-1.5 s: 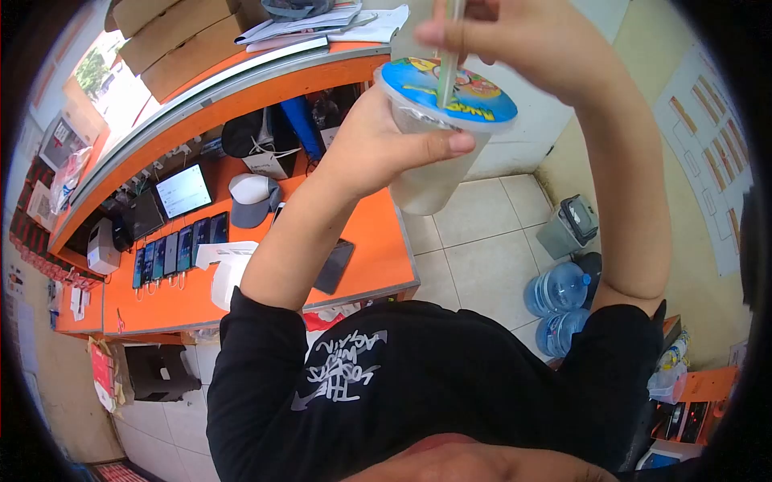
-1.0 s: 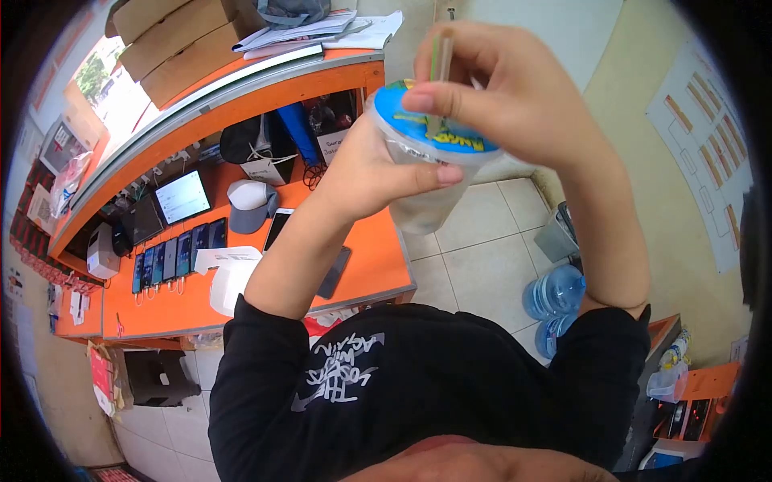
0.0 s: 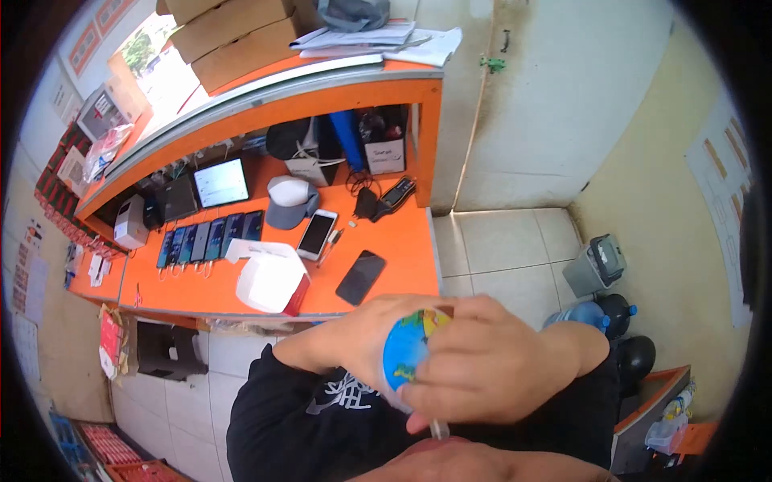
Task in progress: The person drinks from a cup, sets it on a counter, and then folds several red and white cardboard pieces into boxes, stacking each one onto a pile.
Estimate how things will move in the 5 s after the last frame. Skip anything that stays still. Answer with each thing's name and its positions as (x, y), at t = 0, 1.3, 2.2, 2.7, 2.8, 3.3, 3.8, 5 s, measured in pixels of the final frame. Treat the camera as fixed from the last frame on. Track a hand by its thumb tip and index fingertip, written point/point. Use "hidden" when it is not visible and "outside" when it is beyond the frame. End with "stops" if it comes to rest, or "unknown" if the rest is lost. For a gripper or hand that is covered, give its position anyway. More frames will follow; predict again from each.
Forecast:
plastic drink cup with blue cartoon lid: (410, 359) (314, 376) (180, 416) (129, 358) (122, 339) (101, 279) (108, 266) (101, 167)
pale green drinking straw: (439, 427) (239, 373) (114, 435) (79, 365) (75, 340) (65, 269) (72, 265) hidden
red and white cardboard box: (270, 277) (270, 277) (266, 266) (118, 331) (115, 332) (103, 336) (96, 303) (110, 302)
left hand: (416, 397)/(455, 295) (259, 362)/(230, 299) (125, 427)/(88, 390) (86, 358)/(66, 331) (82, 334)/(66, 310) (71, 267)/(62, 250) (72, 258)/(74, 243) (138, 393)/(133, 388)
right hand: (419, 416)/(415, 392) (248, 254)/(245, 238) (239, 297)/(243, 289) (135, 358)/(134, 356) (128, 354)/(127, 352) (113, 328)/(111, 329) (110, 315)/(109, 314) (112, 324)/(113, 323)

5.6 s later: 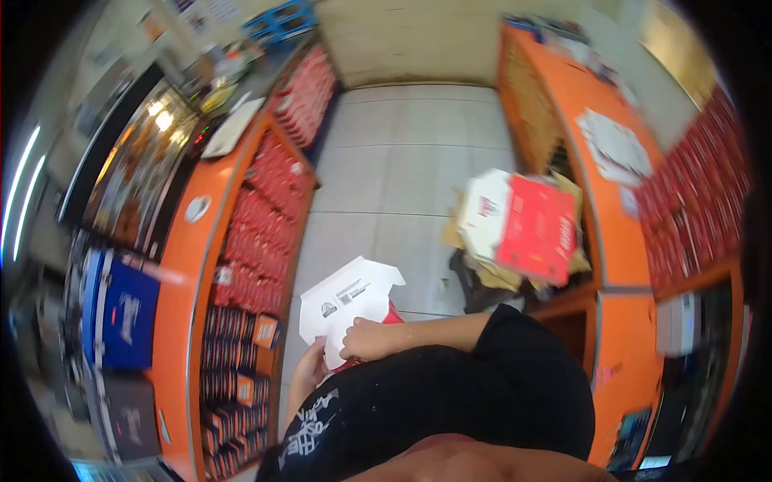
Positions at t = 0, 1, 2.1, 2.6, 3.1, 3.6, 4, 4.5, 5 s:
red and white cardboard box: (350, 311) (353, 117) (476, 73) (532, 76) (567, 86) (615, 60) (616, 51) (608, 46) (611, 51)
left hand: (312, 336)/(330, 332) (324, 116)/(331, 123) (468, 64)/(470, 72) (529, 69)/(533, 79) (572, 82)/(576, 97) (606, 69)/(620, 55) (608, 62)/(623, 50) (603, 51)/(615, 46) (603, 49)/(618, 61)
right hand: (361, 357)/(356, 356) (370, 89)/(367, 101) (482, 66)/(482, 71) (547, 78)/(544, 82) (572, 81)/(573, 87) (613, 61)/(622, 59) (614, 57)/(620, 47) (605, 47)/(616, 43) (606, 55)/(620, 51)

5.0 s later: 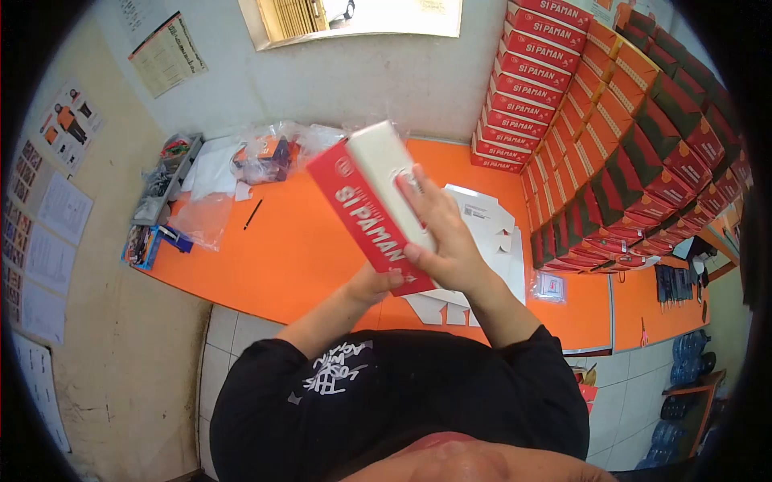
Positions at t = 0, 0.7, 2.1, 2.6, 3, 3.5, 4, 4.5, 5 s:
red and white cardboard box: (378, 207) (359, 204) (375, 295) (371, 312) (360, 310) (337, 310) stops
left hand: (376, 246)/(395, 197) (332, 204)/(387, 199) (347, 316)/(342, 290) (348, 295)/(347, 292) (331, 295)/(332, 297) (316, 299)/(330, 288) (313, 295)/(313, 297) (312, 290)/(319, 295) (312, 297)/(315, 291)
right hand: (401, 253)/(403, 181) (397, 248)/(390, 192) (407, 314)/(392, 303) (367, 288)/(369, 284) (376, 289)/(380, 288) (332, 286)/(333, 283) (329, 299)/(334, 300) (338, 303)/(345, 301) (367, 306)/(367, 304)

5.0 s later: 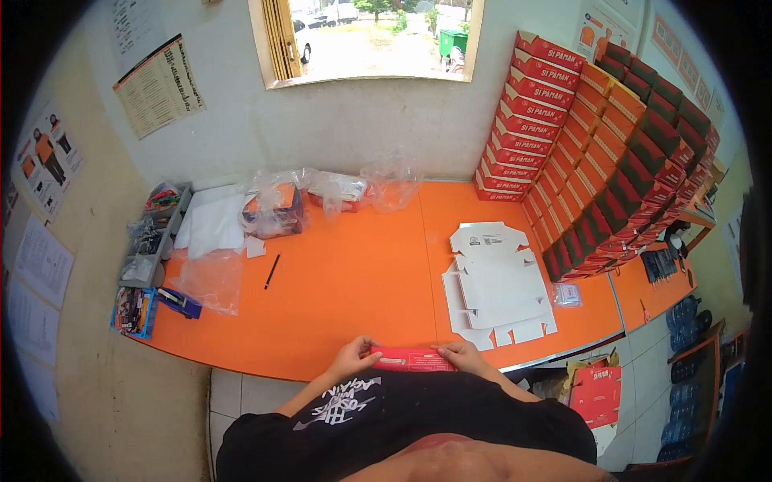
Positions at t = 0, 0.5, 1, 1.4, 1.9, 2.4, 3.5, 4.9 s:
red and white cardboard box: (410, 359) (406, 349) (400, 343) (412, 332) (538, 241) (516, 209) stops
red and white cardboard box: (497, 276) (497, 276) (497, 276) (497, 276) (497, 276) (494, 272) (503, 261) (487, 254)
pile of flat white cardboard blanks: (498, 299) (498, 299) (498, 299) (498, 299) (495, 300) (492, 294) (467, 322) (467, 322)
left hand: (375, 350)/(375, 343) (365, 330)/(366, 330) (375, 358)/(387, 324) (394, 331)/(392, 316) (457, 298)/(444, 291) (492, 328)/(499, 307) (496, 270)/(486, 243) (478, 255)/(469, 237)
right hand: (438, 346)/(433, 345) (443, 344)/(440, 328) (412, 366)/(401, 329) (412, 340)/(402, 315) (542, 261)/(556, 239) (512, 224)/(512, 206) (543, 280)/(551, 266) (510, 278)/(518, 256)

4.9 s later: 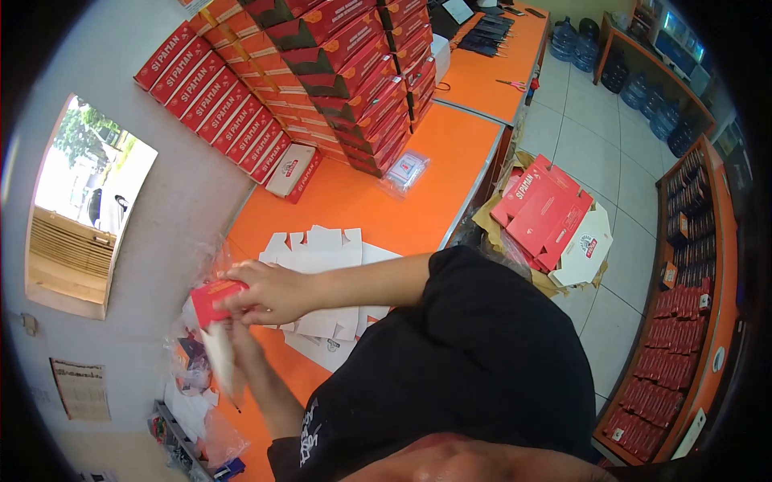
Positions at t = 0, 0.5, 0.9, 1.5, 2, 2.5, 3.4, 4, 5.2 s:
red and white cardboard box: (220, 319) (203, 308) (208, 342) (178, 332) (180, 332) (219, 325) (186, 329) (228, 330) (240, 327)
left hand: (235, 306)/(227, 293) (183, 327)/(198, 298) (200, 323)/(197, 303) (217, 333)/(212, 316) (197, 331)/(184, 316) (219, 307)/(211, 297) (201, 327)/(196, 315) (223, 314)/(215, 299) (262, 315)/(260, 310)
right hand: (251, 310)/(229, 298) (250, 336)/(218, 333) (214, 315)/(201, 306) (215, 326)/(179, 304) (210, 333)/(190, 310) (206, 303)/(206, 294) (239, 321)/(205, 315) (218, 306)/(216, 298) (265, 310)/(267, 306)

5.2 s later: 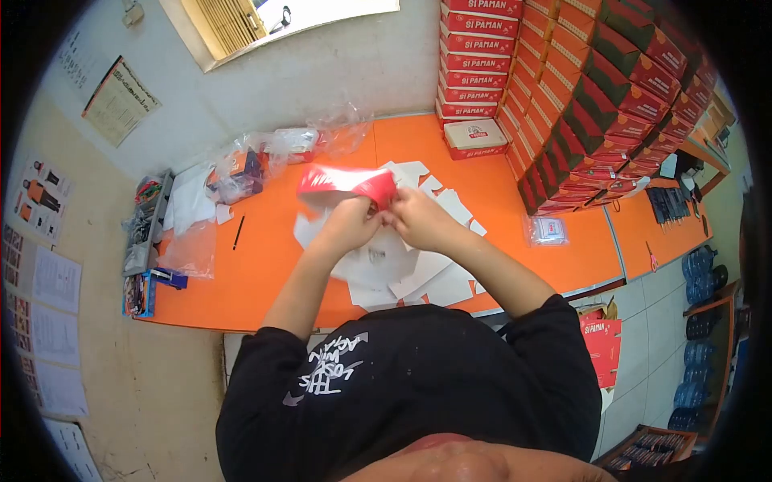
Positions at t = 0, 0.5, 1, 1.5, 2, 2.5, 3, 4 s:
red and white cardboard box: (350, 205) (409, 225) (412, 230) (415, 242) (416, 255) (419, 259) (421, 258) (387, 244)
left hand: (380, 217)/(381, 211) (370, 274)/(384, 266) (392, 276)/(392, 269) (392, 281)/(397, 274) (402, 282)/(407, 246) (395, 279)/(398, 253) (425, 285)/(417, 236) (375, 303)/(373, 215)
right hand: (388, 217)/(391, 214) (428, 242)/(428, 237) (429, 274)/(429, 269) (427, 225)/(423, 212) (446, 278)/(429, 250) (449, 261)/(448, 240) (432, 247)/(427, 239) (457, 240)/(428, 233)

